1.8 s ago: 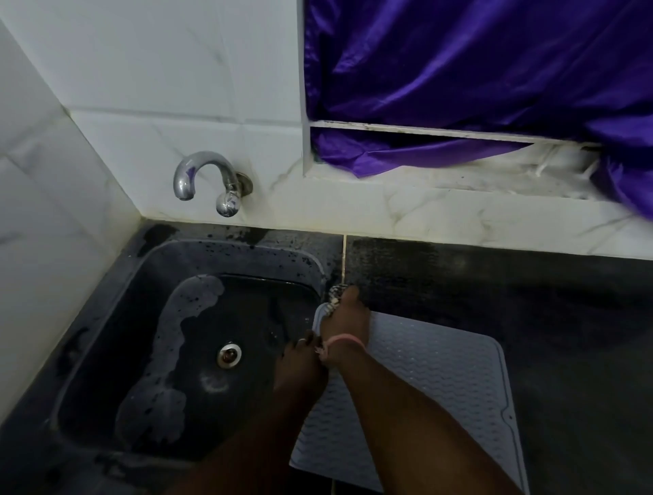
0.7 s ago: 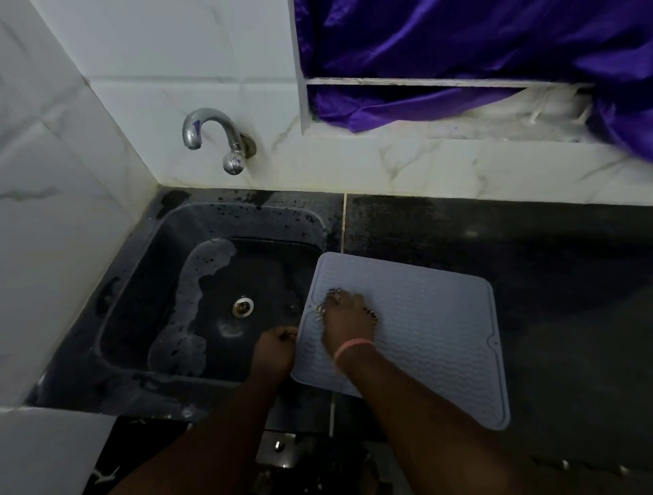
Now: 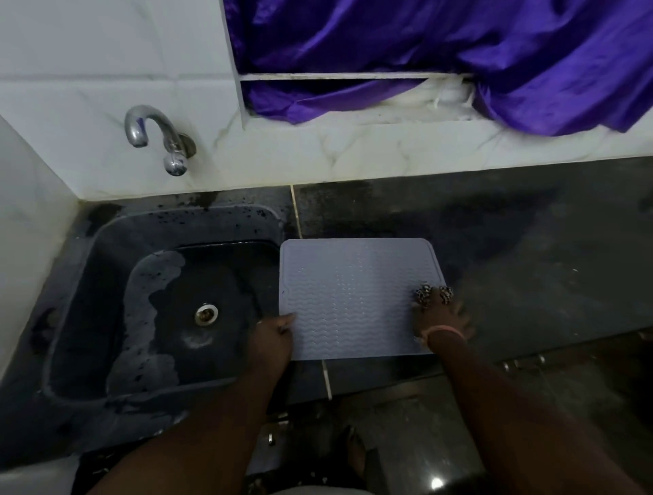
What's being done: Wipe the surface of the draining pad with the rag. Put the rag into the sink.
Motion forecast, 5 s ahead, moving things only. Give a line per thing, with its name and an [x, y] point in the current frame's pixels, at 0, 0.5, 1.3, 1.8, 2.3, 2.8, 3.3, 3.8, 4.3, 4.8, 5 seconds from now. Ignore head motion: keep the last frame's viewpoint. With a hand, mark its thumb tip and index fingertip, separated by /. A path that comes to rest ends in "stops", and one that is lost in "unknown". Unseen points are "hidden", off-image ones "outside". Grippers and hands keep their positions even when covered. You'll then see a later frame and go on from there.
black and white checkered rag: [432, 296] [278, 328] [322, 318] [388, 314] [311, 323] [417, 304] [380, 271] [332, 265] [325, 267] [354, 245] [362, 245]
left hand: [284, 333]/[294, 317] [275, 337]/[279, 323] [285, 337]/[287, 319] [278, 336]/[285, 317] [283, 333]/[287, 319] [287, 339]/[301, 321] [299, 308]/[307, 293] [304, 291]/[309, 283] [327, 245]/[338, 256] [328, 221]/[332, 227] [336, 213]/[337, 237]
right hand: [416, 307]/[436, 292] [282, 334]/[282, 328] [325, 338]/[332, 322] [386, 325]/[398, 316] [317, 335]/[312, 325] [413, 315]/[420, 309] [387, 279]/[386, 265] [332, 279]/[334, 263] [326, 265]/[343, 232] [370, 236]/[361, 230] [361, 246]/[353, 239]

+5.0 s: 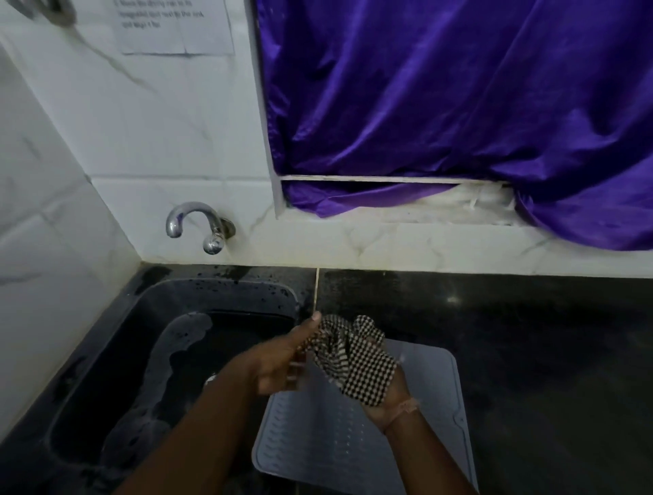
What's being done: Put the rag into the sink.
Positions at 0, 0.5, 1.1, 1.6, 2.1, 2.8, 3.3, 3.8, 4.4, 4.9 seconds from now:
black and white checkered rag: [352, 357] [281, 332] [250, 308] [235, 355] [216, 325] [214, 359] [189, 368] [160, 362] [166, 291] [171, 277]
left hand: [323, 322]/[329, 343] [243, 338]/[253, 329] [164, 284]/[186, 284] [161, 356]/[180, 325] [129, 320]/[138, 321] [174, 336]/[196, 338] [158, 338]/[190, 344] [124, 335]/[138, 323] [128, 281]/[132, 280] [139, 265]/[141, 261]
right hand: [351, 358]/[346, 346] [274, 266]/[268, 273] [278, 230]/[259, 246] [272, 342]/[261, 325] [258, 309]/[257, 311] [195, 310]/[200, 311] [162, 357]/[190, 333] [130, 346]/[130, 335] [148, 283]/[163, 272] [166, 269]/[170, 262]

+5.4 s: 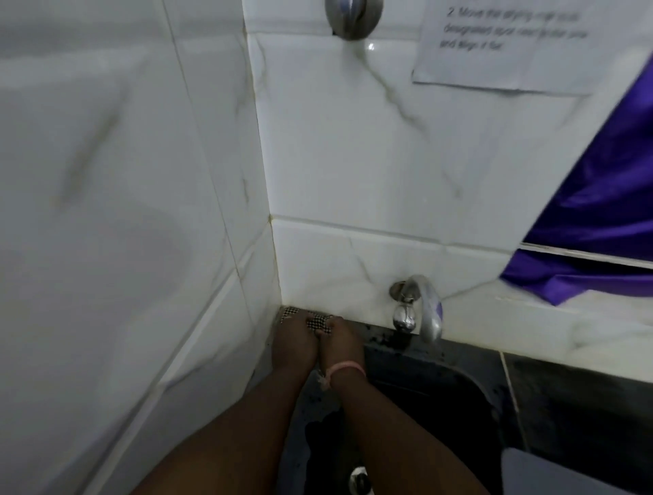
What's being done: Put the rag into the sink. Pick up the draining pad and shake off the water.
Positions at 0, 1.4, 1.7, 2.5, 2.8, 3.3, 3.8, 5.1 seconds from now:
gray silicone draining pad: [546, 478] [546, 478] outside outside [574, 474] [571, 448] [566, 439] [591, 451]
left hand: [308, 329]/[319, 328] outside outside outside [637, 472]/[616, 484] [619, 427]/[600, 432] [586, 400]/[578, 409] [566, 405]/[558, 410]
right hand: [326, 337]/[323, 332] outside outside outside outside outside outside outside

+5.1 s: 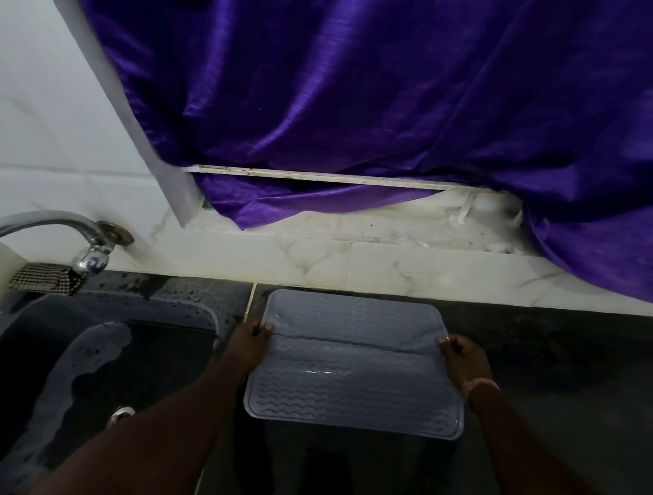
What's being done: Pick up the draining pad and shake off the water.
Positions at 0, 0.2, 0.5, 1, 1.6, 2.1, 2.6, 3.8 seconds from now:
gray silicone draining pad: [355, 359] [356, 358] [356, 358] [357, 354] [358, 363] [357, 370] [356, 365] [353, 377]
left hand: [272, 324]/[274, 329] [272, 317]/[270, 328] [282, 299]/[278, 308] [280, 293]/[279, 297] [269, 357]/[256, 344] [262, 382]/[249, 394] [270, 323]/[269, 332] [276, 386]/[279, 359]
right hand: [440, 340]/[438, 346] [442, 329]/[440, 346] [429, 317]/[433, 323] [439, 303]/[442, 320] [449, 367]/[454, 389] [462, 386]/[469, 405] [439, 331]/[439, 340] [373, 395]/[378, 381]

